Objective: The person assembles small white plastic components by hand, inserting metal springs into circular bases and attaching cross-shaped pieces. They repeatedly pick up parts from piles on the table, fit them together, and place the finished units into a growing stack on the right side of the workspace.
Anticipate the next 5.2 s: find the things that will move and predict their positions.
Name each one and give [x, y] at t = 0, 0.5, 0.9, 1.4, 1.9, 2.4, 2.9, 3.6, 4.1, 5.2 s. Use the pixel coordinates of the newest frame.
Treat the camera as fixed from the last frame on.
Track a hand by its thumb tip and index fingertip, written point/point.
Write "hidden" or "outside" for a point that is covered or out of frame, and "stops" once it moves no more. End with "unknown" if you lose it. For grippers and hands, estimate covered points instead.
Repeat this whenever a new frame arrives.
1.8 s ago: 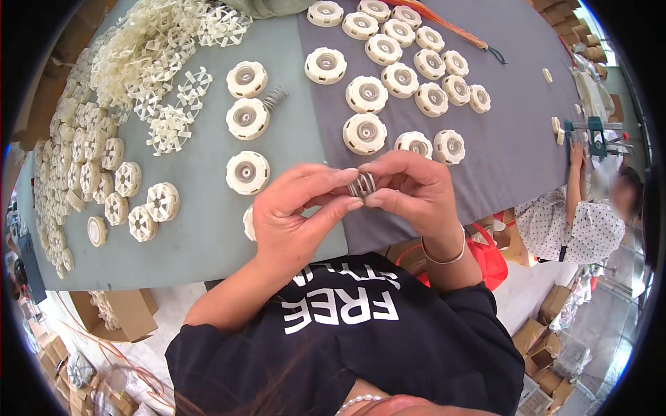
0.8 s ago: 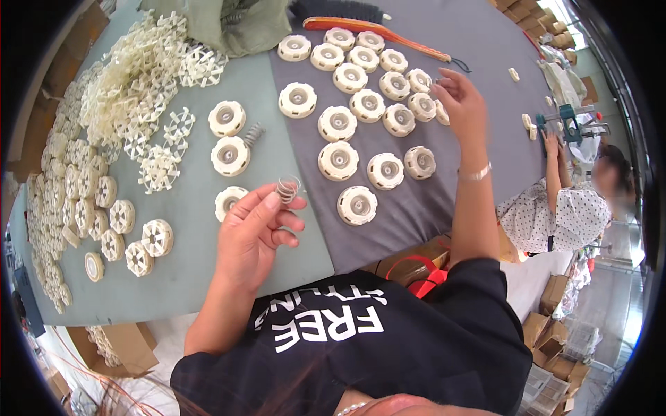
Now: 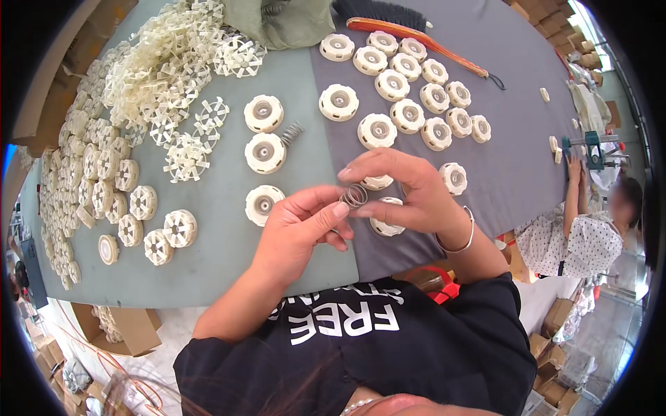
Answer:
metal coil spring: [354, 196] [404, 76] [401, 84] hidden hidden hidden hidden hidden hidden hidden
tangled bunch of metal springs: [290, 134] [290, 134] [290, 134] [306, 154] [326, 179] [323, 172] [333, 154] [313, 161] [315, 161] hidden
left hand: [338, 205]/[350, 188] [125, 411]/outside unknown
right hand: [362, 212]/[352, 185] [401, 82]/[398, 70] [404, 87]/[398, 73] [308, 138]/[287, 118] [345, 191]/[335, 170] [444, 73]/[448, 61] [371, 119]/[359, 112] [410, 67]/[413, 59] [331, 166]/[315, 138] [392, 45]/[395, 39]

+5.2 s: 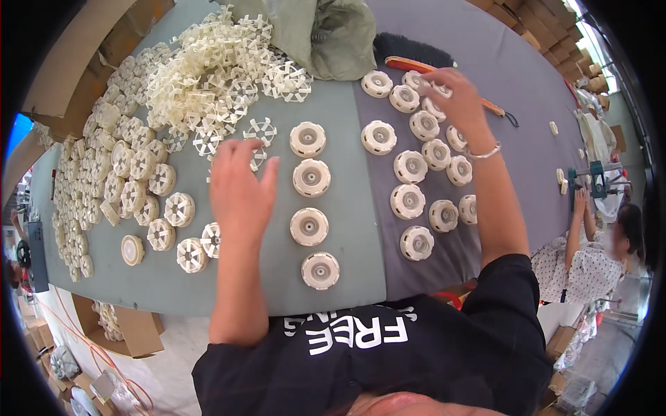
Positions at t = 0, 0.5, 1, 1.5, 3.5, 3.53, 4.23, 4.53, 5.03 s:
round white plastic base: [321, 270] [321, 270] [321, 270] [321, 270] [308, 270] [308, 271] [309, 277] [297, 265] [299, 263]
white spoked plastic ring: hidden hidden [358, 269] [360, 283] [309, 268] [308, 270] [309, 276] [297, 264] [298, 263]
white spoked plastic ring: hidden hidden [335, 296] [349, 333] [304, 314] [304, 314] [297, 310] [281, 309] [319, 339]
white spoked plastic ring: hidden hidden hidden hidden hidden hidden hidden [286, 332] [302, 346]
left hand: [273, 162]/[258, 144] [232, 148]/[226, 137] [324, 298]/[330, 284] [333, 338]/[333, 330] [297, 317]/[292, 313] [296, 318]/[291, 313] [291, 319]/[290, 314] [276, 315]/[277, 308] [315, 362]/[320, 331]
right hand: [424, 85]/[426, 79] [405, 224]/[403, 213] [359, 291]/[344, 259] [366, 293]/[356, 264] [325, 289]/[313, 261] [330, 289]/[314, 264] [322, 290]/[319, 263] [322, 282]/[321, 259] [311, 284]/[300, 265]

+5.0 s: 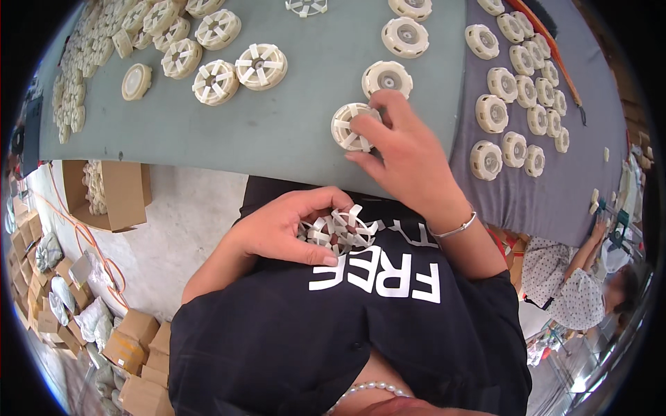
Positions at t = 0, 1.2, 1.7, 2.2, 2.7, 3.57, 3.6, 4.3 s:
round white plastic base: [355, 127] [270, 115] stops
round white plastic base: [387, 81] [387, 81] [394, 111] [375, 100] [319, 87] stops
round white plastic base: [405, 36] [405, 36] [405, 36] [405, 36] [399, 100] [395, 122] [391, 124] [386, 130]
white spoked plastic ring: [355, 126] [269, 114] stops
white spoked plastic ring: [352, 229] [403, 175] [396, 110] [376, 99] [318, 85] stops
white spoked plastic ring: [325, 233] [375, 185] [354, 158] [349, 181] [366, 165] [439, 148] [438, 148] [385, 131]
white spoked plastic ring: hidden [347, 181] [342, 182] [337, 182] [332, 182] hidden hidden [351, 164]
left hand: [337, 259]/[352, 220] [369, 188]/[388, 165] [348, 164]/[366, 122] [345, 179]/[363, 152] [351, 166]/[364, 135] [393, 145]/[395, 94] [389, 148]/[392, 97] [376, 136]/[375, 107]
right hand: [359, 158]/[360, 127] [402, 194]/[414, 157] [392, 141]/[408, 96] [368, 126]/[386, 83] [402, 128]/[412, 85] [435, 170]/[451, 127] [435, 171]/[450, 128] [386, 157]/[399, 116]

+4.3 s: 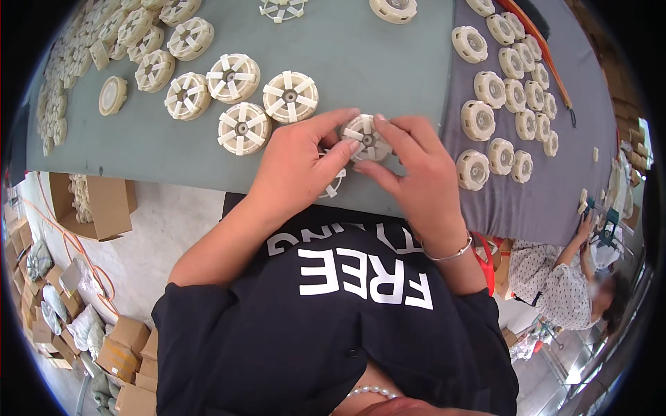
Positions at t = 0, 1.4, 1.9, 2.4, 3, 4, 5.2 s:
round white plastic base: [243, 128] [243, 128] [243, 128] [243, 128] [191, 109] hidden hidden
round white plastic base: [290, 97] [290, 97] [290, 97] [290, 97] [205, 48] hidden hidden
round white plastic base: [366, 138] [313, 95] [313, 95] [313, 95] [246, 85] hidden hidden
round white plastic base: [393, 6] [396, 127] [377, 150] [381, 147] hidden hidden hidden
white spoked plastic ring: [242, 127] [242, 127] [242, 127] [242, 127] [191, 108] hidden hidden
white spoked plastic ring: [289, 96] [289, 96] [289, 96] [289, 96] [200, 49] hidden hidden
white spoked plastic ring: [365, 138] [312, 94] [312, 94] [312, 94] [243, 86] hidden hidden
white spoked plastic ring: [329, 175] [414, 183] [398, 161] [381, 147] hidden hidden hidden
white wheel with spoked cap: [233, 78] [233, 78] [233, 78] [233, 78] [144, 78] hidden hidden
white wheel with spoked cap: [187, 96] [187, 96] [187, 96] [187, 96] [128, 119] hidden hidden
plain cream plastic disc: [112, 96] [112, 96] [112, 96] [112, 96] [112, 96] [71, 85] hidden
left hand: [355, 146]/[354, 114] [397, 159]/[402, 102] [378, 178]/[372, 117] [375, 168]/[377, 130] [199, 120]/[108, 99] [86, 68]/[62, 80] [343, 243]/[323, 235]
right hand: [366, 167]/[380, 125] [414, 206]/[429, 174] [396, 183]/[410, 143] [386, 178]/[392, 128] [220, 126]/[207, 24] outside [395, 66]/[431, 39]

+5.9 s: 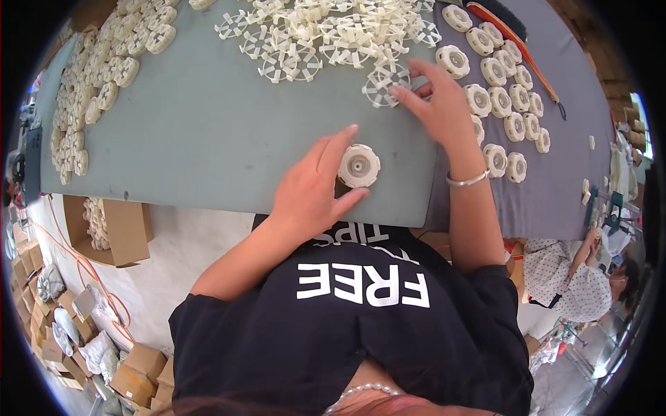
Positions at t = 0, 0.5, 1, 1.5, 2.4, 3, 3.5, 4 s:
round white plastic base: [358, 165] [351, 169] [350, 174] [349, 175] [166, 82] stops
round white plastic base: [473, 130] [473, 130] [473, 130] [473, 130] [354, 181] [352, 176] [352, 175] [256, 124]
white spoked plastic ring: [392, 79] [388, 91] [389, 163] [352, 175] [165, 81] stops
white spoked plastic ring: [381, 89] [368, 97] [368, 123] [368, 123] [368, 123] [398, 144] [350, 174] [256, 124]
left hand: [362, 193]/[355, 130] [359, 199]/[348, 142] [354, 195]/[351, 159] [338, 188]/[342, 151] [364, 207]/[355, 151] [356, 201]/[348, 154] [343, 190]/[339, 151] [282, 154]/[257, 111]
right hand: [389, 95]/[409, 62] [379, 106]/[386, 72] [389, 185]/[391, 140] [359, 197]/[357, 158] [381, 156]/[372, 121] [402, 153]/[404, 119] [356, 200]/[357, 154] [509, 160]/[530, 150]

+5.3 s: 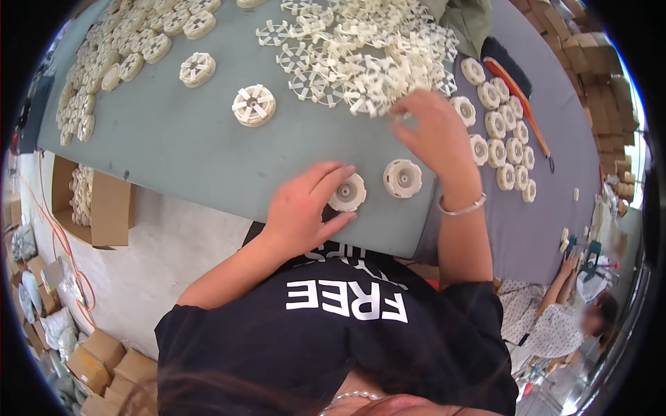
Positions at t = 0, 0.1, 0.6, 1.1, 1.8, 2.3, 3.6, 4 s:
round white plastic base: [347, 191] [347, 191] [349, 191] [348, 190] [341, 186] [341, 185] [261, 124] [261, 124]
round white plastic base: [403, 178] [403, 178] [403, 178] [403, 178] [403, 178] hidden [373, 195] [368, 194]
white spoked plastic ring: hidden hidden hidden hidden [368, 113] [343, 184] [260, 122] [260, 122]
left hand: [349, 214]/[351, 169] [350, 214]/[353, 170] [351, 212]/[353, 169] [349, 211]/[353, 166] [337, 214]/[339, 157] [331, 193]/[331, 156] [375, 216]/[386, 177] [369, 210]/[382, 183]
right hand: [392, 128]/[399, 105] [399, 138]/[402, 117] [397, 84]/[404, 65] [388, 119]/[375, 90] [382, 125]/[380, 90] [354, 200]/[355, 164] [422, 205]/[426, 173] [414, 209]/[423, 174]

